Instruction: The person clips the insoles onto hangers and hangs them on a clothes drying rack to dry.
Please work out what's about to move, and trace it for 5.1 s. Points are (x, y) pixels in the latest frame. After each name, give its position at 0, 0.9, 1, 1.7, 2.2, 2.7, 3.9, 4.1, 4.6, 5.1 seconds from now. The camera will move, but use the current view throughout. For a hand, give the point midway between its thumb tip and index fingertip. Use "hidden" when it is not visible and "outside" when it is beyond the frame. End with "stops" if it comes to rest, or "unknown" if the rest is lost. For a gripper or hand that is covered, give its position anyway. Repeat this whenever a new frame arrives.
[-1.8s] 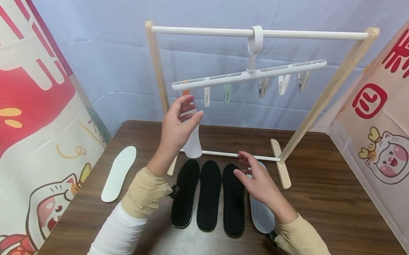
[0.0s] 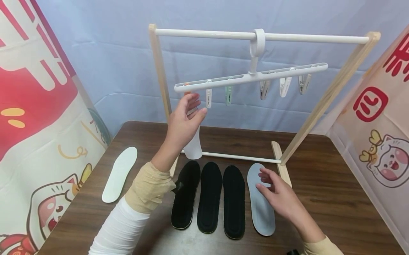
left hand: (207, 102) (211, 96) (210, 95) (212, 92) (215, 90) (216, 91) (219, 94) stops
right hand: (262, 176) (267, 188) (268, 189) (272, 194) (274, 196) (273, 199) (270, 200) (271, 202) (271, 196) (272, 194)

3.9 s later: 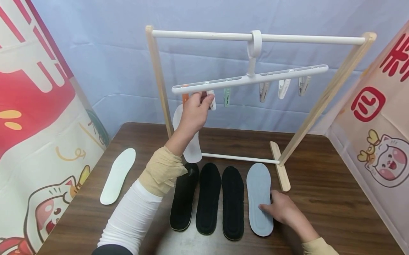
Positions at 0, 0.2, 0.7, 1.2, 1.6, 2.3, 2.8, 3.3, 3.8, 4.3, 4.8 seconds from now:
grey-blue insole: (259, 199) (260, 198) (260, 197) (259, 196) (259, 193) (257, 190) (253, 188) (248, 186) (245, 183) (243, 181) (242, 179)
right hand: (269, 201) (270, 203) (270, 197) (270, 194) (269, 192) (266, 190) (262, 188) (257, 186) (254, 184) (252, 183) (251, 181)

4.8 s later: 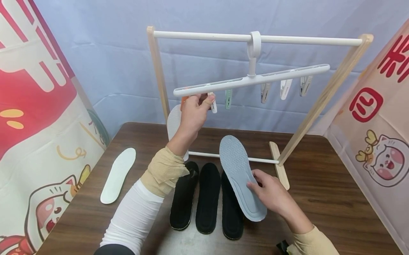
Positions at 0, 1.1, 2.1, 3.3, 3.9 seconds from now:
grey-blue insole: (242, 178) (237, 174) (233, 170) (231, 165) (228, 161)
right hand: (251, 180) (247, 176) (244, 172) (242, 168) (240, 165)

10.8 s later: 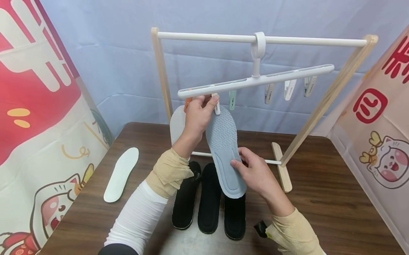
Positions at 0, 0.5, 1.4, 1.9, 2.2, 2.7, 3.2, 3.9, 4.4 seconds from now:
grey-blue insole: (225, 152) (225, 151) (224, 150) (221, 147) (221, 144) (217, 137) stops
left hand: (221, 96) (221, 95) (219, 98) (219, 102) (219, 106) (217, 110) (217, 119) (211, 131) (211, 134)
right hand: (237, 156) (236, 156) (234, 157) (234, 159) (236, 159) (238, 166) (243, 177) (248, 190) (247, 198)

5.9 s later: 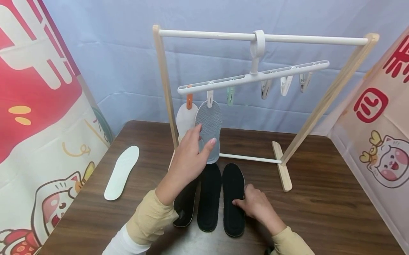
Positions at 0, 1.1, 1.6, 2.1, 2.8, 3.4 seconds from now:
left hand: (213, 131) (230, 109) (232, 99) (234, 96) (238, 90) (238, 90)

